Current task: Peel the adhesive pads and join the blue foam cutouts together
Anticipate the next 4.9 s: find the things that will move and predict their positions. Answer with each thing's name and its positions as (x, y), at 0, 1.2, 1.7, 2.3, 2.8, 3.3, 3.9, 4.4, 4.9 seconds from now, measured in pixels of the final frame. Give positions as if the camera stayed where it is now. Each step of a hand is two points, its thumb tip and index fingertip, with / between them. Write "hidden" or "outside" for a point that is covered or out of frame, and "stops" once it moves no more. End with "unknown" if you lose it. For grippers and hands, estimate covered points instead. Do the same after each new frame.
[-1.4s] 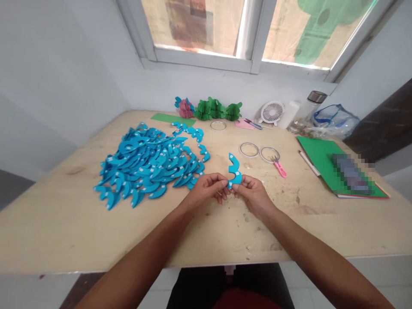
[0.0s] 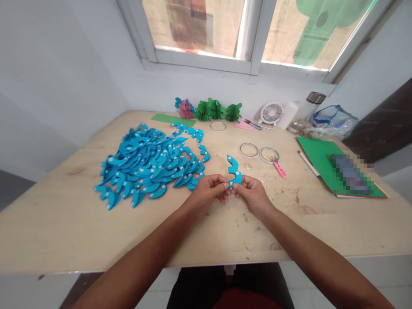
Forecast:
blue foam crescent chain with white pads: (234, 172) (235, 171) (235, 173) (233, 174) (231, 177) (229, 179) (230, 182) (230, 181) (233, 189)
left hand: (233, 185)/(229, 189) (235, 187)/(230, 186) (233, 187)/(227, 188) (231, 186)/(227, 187) (229, 181)/(231, 179) (227, 180)/(227, 183) (227, 183)/(228, 186) (226, 182)/(228, 186) (234, 184)/(232, 188)
right hand: (232, 185)/(233, 188) (234, 181)/(234, 187) (236, 180)/(237, 191) (236, 183)/(234, 190) (231, 185)/(236, 196) (230, 186)/(236, 198) (231, 192)/(239, 201) (234, 184)/(234, 190) (238, 183)/(236, 188)

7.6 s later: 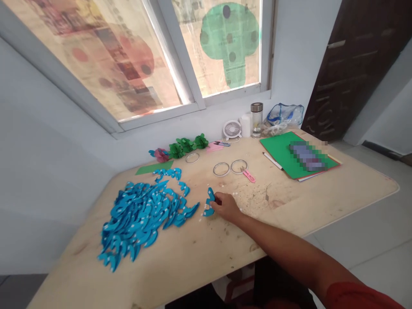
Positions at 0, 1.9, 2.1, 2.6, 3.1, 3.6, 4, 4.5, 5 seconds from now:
blue foam crescent chain with white pads: (210, 202) (209, 204) (210, 204) (210, 204) (202, 197) (203, 197) (203, 198) (202, 197) (203, 192)
blue foam crescent cutout with white pads: (191, 211) (191, 211) (191, 211) (191, 211) (193, 209) (196, 209) (191, 202) (188, 197) (202, 190)
single blue foam crescent: hidden hidden hidden hidden hidden hidden (183, 211) (187, 223) (201, 210)
right hand: (211, 204)/(216, 207) (211, 205)/(218, 209) (211, 205)/(218, 209) (210, 205)/(217, 208) (200, 198)/(206, 202) (202, 199)/(207, 201) (202, 199)/(207, 201) (200, 197)/(208, 201) (201, 193)/(200, 189)

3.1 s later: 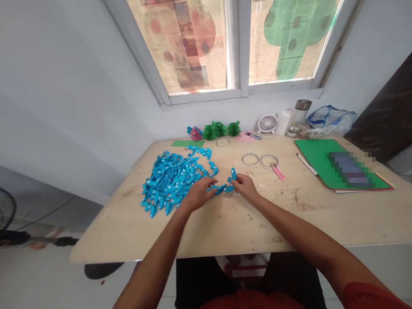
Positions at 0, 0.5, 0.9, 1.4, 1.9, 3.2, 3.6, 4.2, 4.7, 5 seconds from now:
blue foam crescent chain with white pads: (232, 180) (232, 180) (232, 181) (233, 180) (236, 175) (246, 168) (243, 172) (242, 171) (238, 171) (237, 174)
blue foam crescent cutout with white pads: (219, 189) (219, 190) (217, 182) (216, 176) (230, 174) (244, 174) (237, 180) (237, 181) (229, 176) (233, 177)
single blue foam crescent: hidden hidden (215, 187) (219, 198) (232, 191) (237, 188) (223, 193) stops
left hand: (215, 190)/(218, 184) (214, 191)/(217, 191) (213, 180)/(215, 181) (212, 175)/(214, 172) (223, 172)/(227, 171) (237, 193)/(239, 181) (227, 181)/(231, 183) (236, 176)/(235, 180) (228, 173)/(224, 167) (230, 178)/(232, 174)
right hand: (231, 181)/(234, 185) (232, 182)/(234, 185) (231, 181)/(235, 185) (232, 180)/(237, 185) (235, 175)/(233, 172) (247, 165)/(246, 167) (243, 170)/(242, 170) (242, 168)/(240, 169) (238, 170)/(238, 171) (236, 173)/(236, 174)

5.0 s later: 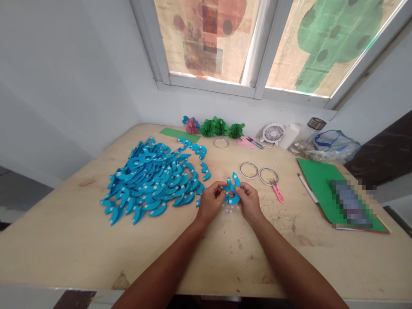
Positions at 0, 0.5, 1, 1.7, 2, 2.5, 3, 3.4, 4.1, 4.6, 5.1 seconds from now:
blue foam crescent chain with white pads: (235, 190) (231, 193) (227, 200) (232, 203) (231, 203) (231, 204) (231, 203) (233, 199) (233, 199) (235, 197) (230, 194)
blue foam crescent cutout with white pads: (228, 190) (226, 196) (224, 201) (229, 201) (228, 202) (228, 203) (227, 202) (229, 202) (227, 201) (233, 199) (228, 196)
left hand: (226, 192)/(228, 188) (224, 186)/(224, 181) (225, 187)/(222, 186) (230, 192)/(232, 191) (230, 193)/(232, 191) (228, 192)/(232, 192) (226, 190)/(228, 191) (225, 195)/(229, 197) (225, 189)/(226, 194) (233, 196)/(233, 197) (228, 190)/(227, 193)
right hand: (235, 188)/(234, 189) (231, 191)/(231, 194) (229, 193)/(227, 195) (232, 192)/(230, 196) (232, 194)/(231, 198) (232, 195)/(230, 199) (232, 194)/(230, 198) (235, 190)/(233, 194) (235, 190)/(233, 194) (238, 189)/(235, 192) (234, 190)/(232, 194)

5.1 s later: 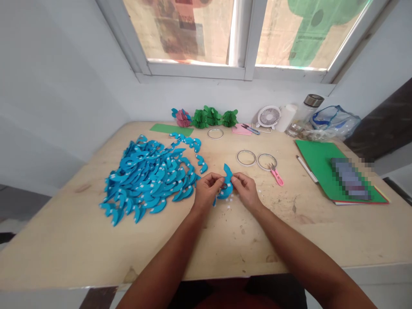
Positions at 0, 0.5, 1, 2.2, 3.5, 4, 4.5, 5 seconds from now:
blue foam crescent cutout with white pads: (226, 185) (228, 184) (228, 184) (229, 186) (229, 186) (225, 179) (224, 178) (227, 176)
left hand: (225, 179)/(224, 182) (230, 184)/(228, 176) (230, 183)/(228, 178) (229, 187)/(228, 184) (230, 187)/(230, 185) (223, 180)/(223, 177) (223, 179)/(221, 175) (230, 184)/(225, 171)

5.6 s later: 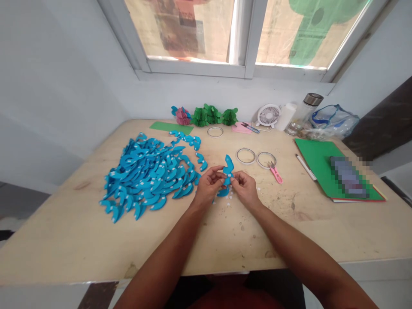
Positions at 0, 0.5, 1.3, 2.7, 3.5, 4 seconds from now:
left hand: (228, 180)/(224, 170) (227, 181)/(224, 172) (225, 179)/(228, 178) (226, 180)/(226, 180) (225, 180)/(225, 181) (225, 179)/(226, 177)

